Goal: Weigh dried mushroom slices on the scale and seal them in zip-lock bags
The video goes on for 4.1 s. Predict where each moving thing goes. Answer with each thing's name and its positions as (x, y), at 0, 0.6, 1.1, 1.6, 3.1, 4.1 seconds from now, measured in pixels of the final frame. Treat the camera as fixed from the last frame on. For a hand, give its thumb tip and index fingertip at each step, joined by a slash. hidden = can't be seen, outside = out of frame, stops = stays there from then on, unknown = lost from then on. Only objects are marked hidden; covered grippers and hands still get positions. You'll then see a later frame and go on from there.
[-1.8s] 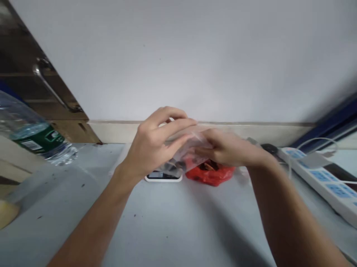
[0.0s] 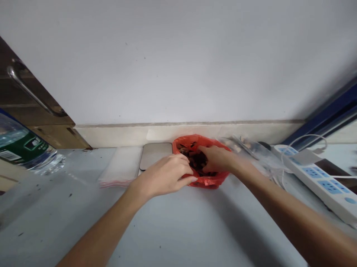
handful of dried mushroom slices: hidden (203, 158) (162, 154) (156, 156) stops
left hand: (195, 179)/(192, 186) (165, 158)/(167, 162) (139, 163)/(142, 153) (142, 166)/(146, 153) (110, 173)/(130, 168) (107, 167)/(129, 158)

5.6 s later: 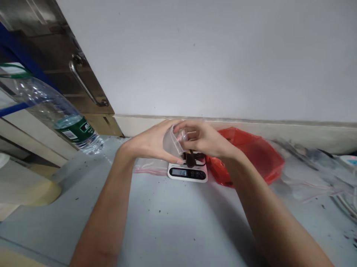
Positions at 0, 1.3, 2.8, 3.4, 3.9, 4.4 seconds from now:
clear zip-lock bag: (173, 144) (170, 147) (159, 145) (169, 151) (163, 143) (161, 153)
handful of dried mushroom slices: (192, 158) (188, 148) (182, 146) (184, 152) (173, 138) (178, 155)
left hand: (184, 164)/(187, 127) (176, 162)/(177, 137) (162, 153)/(161, 132) (171, 164)/(172, 146) (173, 153)/(173, 140) (155, 163)/(164, 147)
right hand: (183, 146)/(176, 138) (191, 161)/(184, 148) (175, 155)/(179, 145) (190, 149)/(187, 146) (175, 136)/(172, 135) (182, 155)/(177, 150)

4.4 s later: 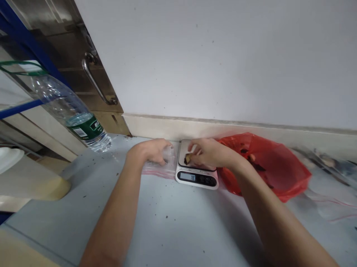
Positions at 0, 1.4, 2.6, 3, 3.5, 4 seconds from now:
clear zip-lock bag: (169, 154) (215, 149) (226, 156) (273, 157) outside outside
handful of dried mushroom slices: (188, 159) (207, 160) (207, 160) (225, 158) (315, 155) (336, 167)
left hand: (163, 165)/(172, 148) (197, 128)/(190, 130) (201, 134)/(198, 140) (232, 137)/(224, 143) outside (280, 162)/(269, 171)
right hand: (192, 159)/(187, 153) (228, 134)/(226, 131) (246, 144)/(244, 148) (279, 150)/(283, 157) (351, 140)/(305, 137) (336, 195)/(310, 163)

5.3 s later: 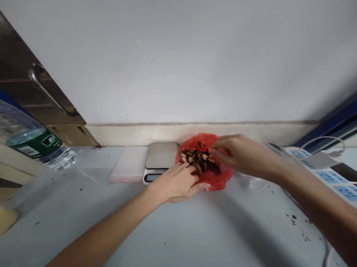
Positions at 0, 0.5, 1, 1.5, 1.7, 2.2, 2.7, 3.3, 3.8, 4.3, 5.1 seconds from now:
handful of dried mushroom slices: hidden hidden (206, 155) (180, 156) (162, 153) (159, 158) stops
tan and dark dried mushroom slices: hidden hidden hidden hidden hidden hidden hidden (200, 159) (162, 149) (153, 149) (153, 149)
left hand: (207, 186)/(196, 184) (193, 190)/(192, 189) (187, 175)/(188, 177) (152, 159)/(155, 158) (145, 163)/(147, 160) (148, 165)/(151, 162) (153, 168)/(155, 166) (149, 165)/(152, 162) (139, 164)/(143, 160) (139, 162)/(142, 159) (117, 172)/(128, 173)
right hand: (211, 152)/(230, 163) (199, 167)/(200, 149) (212, 158)/(201, 158) (180, 151)/(177, 149) (163, 153)/(157, 148) (183, 154)/(182, 160) (208, 170)/(204, 167) (206, 162)/(202, 169) (168, 155)/(162, 156) (201, 160)/(201, 166) (200, 158)/(196, 164)

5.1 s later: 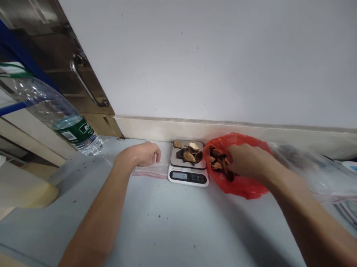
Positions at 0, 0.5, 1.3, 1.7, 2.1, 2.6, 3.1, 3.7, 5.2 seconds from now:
clear zip-lock bag: (153, 165) (163, 148) (159, 150) (162, 153) stops
left hand: (144, 164)/(154, 166) (169, 135)/(161, 123) (163, 167)/(163, 134) (166, 170)/(168, 137) (169, 171)/(168, 142) (170, 168)/(167, 137) stops
right hand: (233, 161)/(229, 167) (171, 142)/(177, 153) (188, 148)/(184, 147) (201, 146)/(195, 144) (205, 147)/(197, 145) (202, 143)/(195, 139) (204, 158)/(190, 152) (195, 145)/(191, 144) (217, 148)/(209, 144)

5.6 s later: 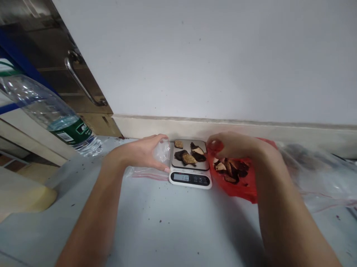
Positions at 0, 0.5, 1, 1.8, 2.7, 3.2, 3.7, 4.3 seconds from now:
clear zip-lock bag: (162, 153) (162, 153) (163, 153) (171, 150) (165, 146) (166, 147) (166, 149) (165, 151)
handful of dried mushroom slices: (188, 157) (188, 157) (188, 157) (188, 157) (189, 154) (188, 160) (179, 155) (168, 149)
left hand: (171, 171)/(166, 139) (172, 172)/(168, 138) (172, 173)/(168, 139) (189, 169)/(186, 136) (175, 164)/(167, 131) (179, 163)/(173, 134) unknown
right hand: (224, 155)/(209, 155) (221, 144)/(208, 139) (202, 158)/(184, 145) (179, 150)/(172, 141) (188, 152)/(181, 152) (179, 143)/(175, 136) (182, 152)/(166, 148) (176, 147)/(170, 139)

